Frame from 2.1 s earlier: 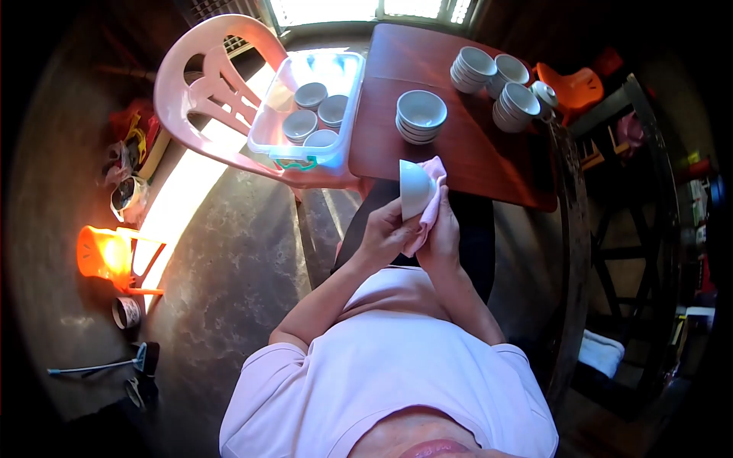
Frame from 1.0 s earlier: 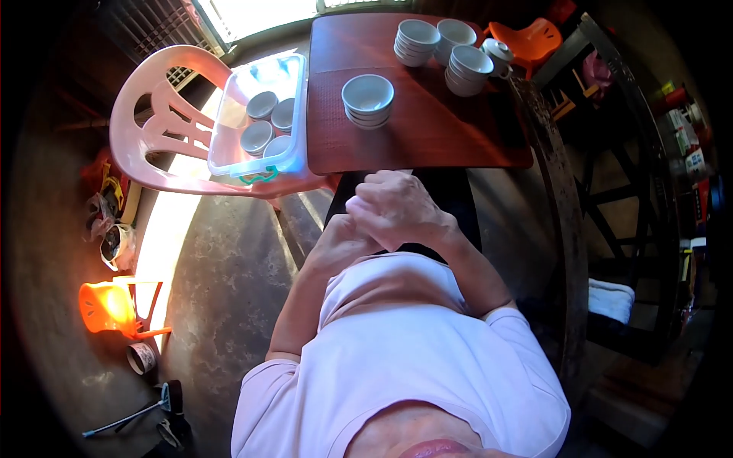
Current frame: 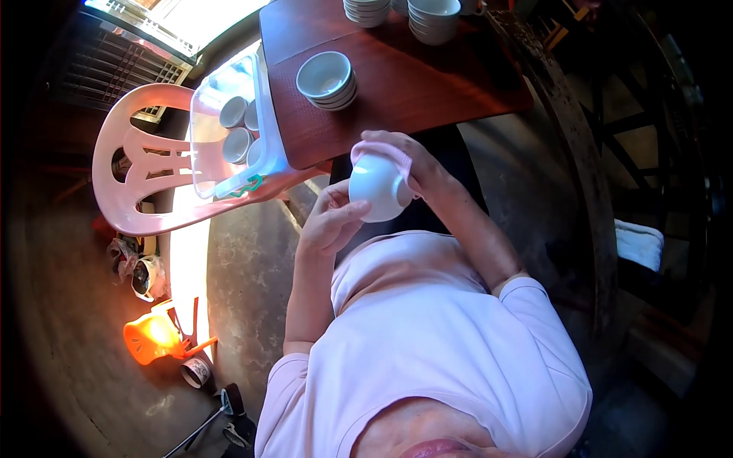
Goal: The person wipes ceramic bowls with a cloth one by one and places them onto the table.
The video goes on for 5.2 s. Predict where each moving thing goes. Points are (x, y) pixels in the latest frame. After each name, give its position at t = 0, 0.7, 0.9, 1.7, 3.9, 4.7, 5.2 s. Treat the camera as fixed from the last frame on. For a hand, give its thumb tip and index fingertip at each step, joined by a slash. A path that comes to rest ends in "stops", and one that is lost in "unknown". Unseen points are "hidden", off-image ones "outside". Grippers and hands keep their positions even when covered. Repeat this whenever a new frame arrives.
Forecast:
pink cloth: (389, 155) (402, 145) (429, 156) (437, 154) (364, 103) (417, 120) (402, 103)
white ceramic bowl: (378, 188) (240, 117) (208, 113) (230, 110) (224, 95) stops
white ceramic bowl: (324, 76) (324, 76) (324, 76) (324, 76) hidden (381, 104) (369, 94)
left hand: (367, 209)/(376, 189) (262, 146)/(263, 130) (223, 119)/(224, 117) (242, 117)/(243, 117) (386, 126)/(389, 120) (378, 122)/(376, 110) (377, 116)/(376, 103)
right hand: (376, 146)/(365, 155) (413, 126)/(382, 129) (446, 135)/(418, 137) (449, 133)/(428, 136) (373, 92)/(380, 96) (394, 74)/(387, 88) (376, 84)/(371, 73)

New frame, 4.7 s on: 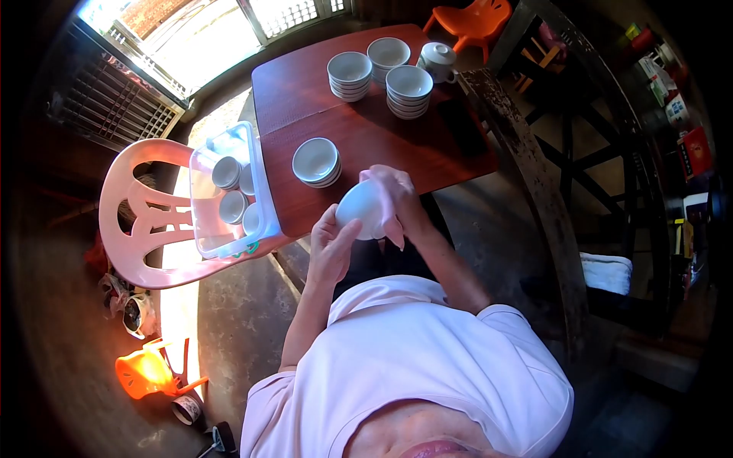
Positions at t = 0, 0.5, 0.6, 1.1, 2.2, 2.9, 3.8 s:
pink cloth: (389, 215) (377, 206) (352, 206) (360, 215) (395, 197) (340, 206) (359, 217)
white ceramic bowl: (361, 211) (352, 206) hidden hidden (358, 198) (356, 228) (330, 209)
left hand: (359, 222)/(357, 209) (358, 217)/(357, 203) (360, 218)/(360, 200) (367, 227)/(364, 212) (343, 217)/(349, 193) (340, 221)/(353, 201) (314, 210)/(334, 192)
right hand: (371, 178)/(366, 186) (357, 193)/(353, 178) (346, 195)/(346, 188) (348, 192)/(362, 198) (375, 196)/(362, 178) (345, 206)/(336, 199) (342, 194)/(333, 180)

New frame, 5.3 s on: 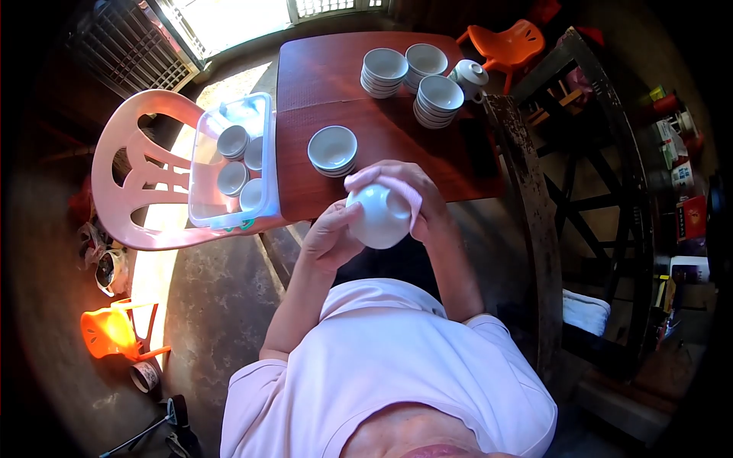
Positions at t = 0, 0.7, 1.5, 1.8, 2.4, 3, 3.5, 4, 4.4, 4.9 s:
pink cloth: (395, 187) (377, 197) (384, 203) (382, 192) (384, 197) (415, 209) (417, 199) (375, 219) (366, 203) (338, 247)
white ceramic bowl: (379, 214) (359, 175) (355, 185) (402, 216) (401, 214) (386, 202) (389, 218) (343, 212) (341, 211) (336, 208)
left hand: (353, 204)/(377, 196) (339, 183)/(362, 168) (366, 223)/(370, 202) (396, 251)/(401, 245) (395, 252)/(398, 240) (378, 223)/(369, 194) (366, 214)/(363, 187) (326, 190)/(351, 179) (323, 188)/(353, 188) (323, 184)/(346, 184)
right hand: (407, 219)/(377, 170) (362, 197)/(391, 157) (377, 218)/(370, 191) (418, 195)/(386, 199) (401, 171)/(389, 191) (429, 191)/(397, 183) (423, 180)/(389, 185) (343, 246)/(348, 223) (346, 253)/(342, 224) (342, 241)/(338, 218)

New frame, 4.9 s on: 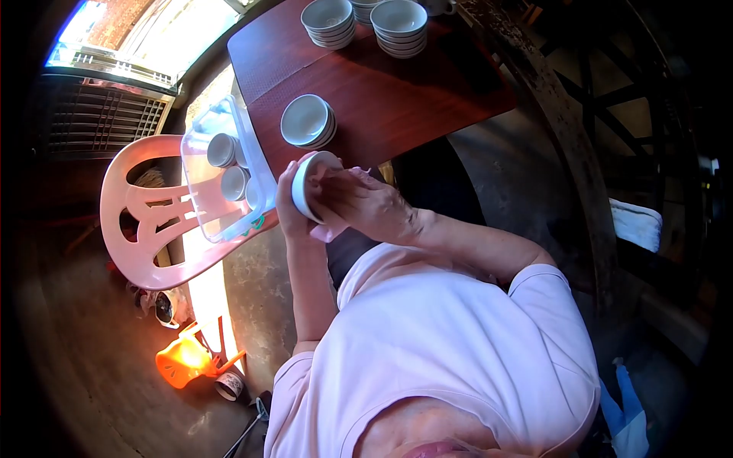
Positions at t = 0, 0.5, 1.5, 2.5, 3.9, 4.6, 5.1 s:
pink cloth: (330, 227) (325, 236) (315, 219) (317, 208) (327, 200) (329, 211) (357, 172)
white ceramic bowl: (315, 187) (311, 190) (297, 182) (298, 189) (298, 175) (300, 184) (320, 201)
left hand: (293, 168)/(319, 156) (289, 172)/(308, 151) (292, 182)/(301, 162) (284, 185)/(304, 161) (291, 184)/(298, 157) (312, 200)/(306, 165) (303, 210)/(314, 184)
right hand: (333, 219)/(318, 198) (322, 234)/(315, 213) (316, 215)/(312, 204) (313, 222)/(304, 205) (319, 179)/(316, 168) (326, 193)/(322, 183) (345, 140)/(326, 156)

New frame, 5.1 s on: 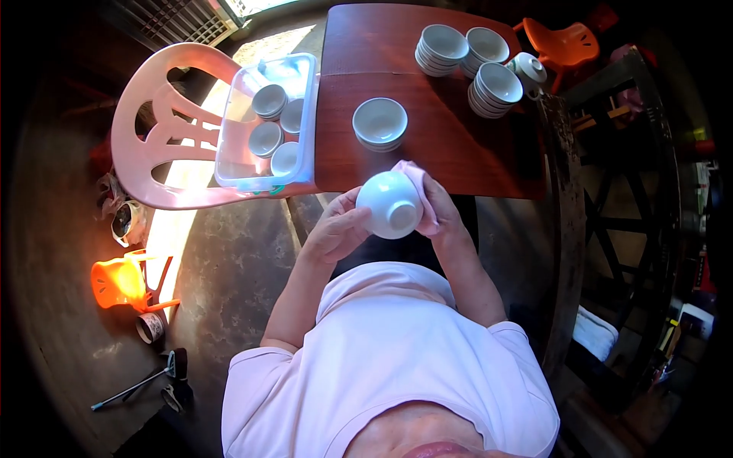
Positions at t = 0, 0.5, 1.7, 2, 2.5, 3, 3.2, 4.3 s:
pink cloth: (421, 195) (383, 229) (440, 211) (451, 225) (457, 221) (457, 223) (454, 223) (489, 206)
white ceramic bowl: (389, 205) hidden (264, 121) (256, 133) (262, 135) stops
white ceramic bowl: (379, 120) (379, 120) (379, 120) (379, 120) (379, 120) (379, 120) (379, 120) (397, 125)
left hand: (363, 204)/(378, 185) (388, 242)/(393, 222) (284, 140)/(284, 136) (271, 135)/(268, 133) (274, 138)/(274, 134) (276, 142)/(274, 138) (296, 117)/(291, 105) (407, 161)/(409, 152)
right hand: (425, 163)/(402, 167) (380, 202)/(378, 192) (458, 194)/(441, 193) (469, 210)/(452, 207) (474, 207)/(457, 201) (475, 208)/(457, 204) (476, 210)/(456, 207) (515, 210)/(493, 183)

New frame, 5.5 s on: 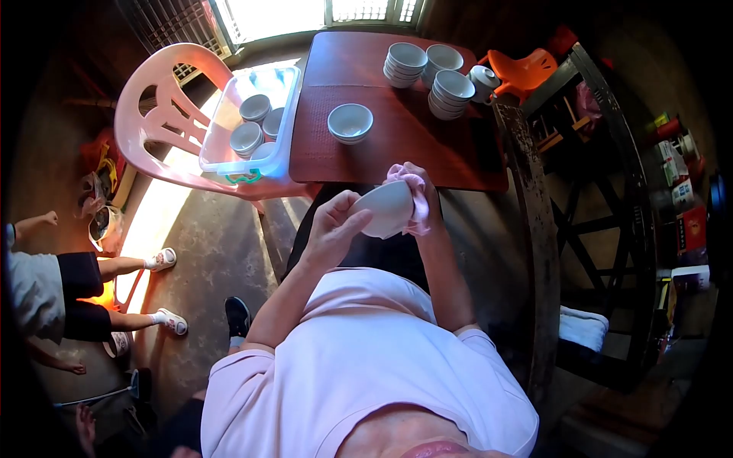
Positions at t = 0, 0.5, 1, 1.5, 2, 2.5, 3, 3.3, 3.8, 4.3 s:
pink cloth: (413, 197) (409, 203) (395, 211) (391, 209) (395, 204) (365, 224) (365, 192) (393, 187) (383, 211) (384, 210)
white ceramic bowl: (383, 210) (380, 202) (369, 198) (368, 199) (370, 215) (350, 226) (338, 192) (337, 186) (362, 210) (361, 211)
left hand: (370, 216)/(371, 210) (366, 208)/(370, 200) (350, 199)/(366, 187) (365, 214)/(369, 194) (372, 239)/(379, 223) (340, 203)/(364, 195) (330, 189)/(350, 179) (325, 185)/(339, 170) (371, 243)/(375, 224) (374, 238)/(378, 224)
right hand: (382, 204)/(392, 179) (414, 172)/(394, 174) (405, 183)/(384, 176) (399, 175)/(382, 170) (388, 182)/(373, 178) (360, 206)/(348, 192) (354, 198)/(358, 177) (394, 183)/(382, 172) (371, 196)/(361, 188) (371, 195)/(357, 186)

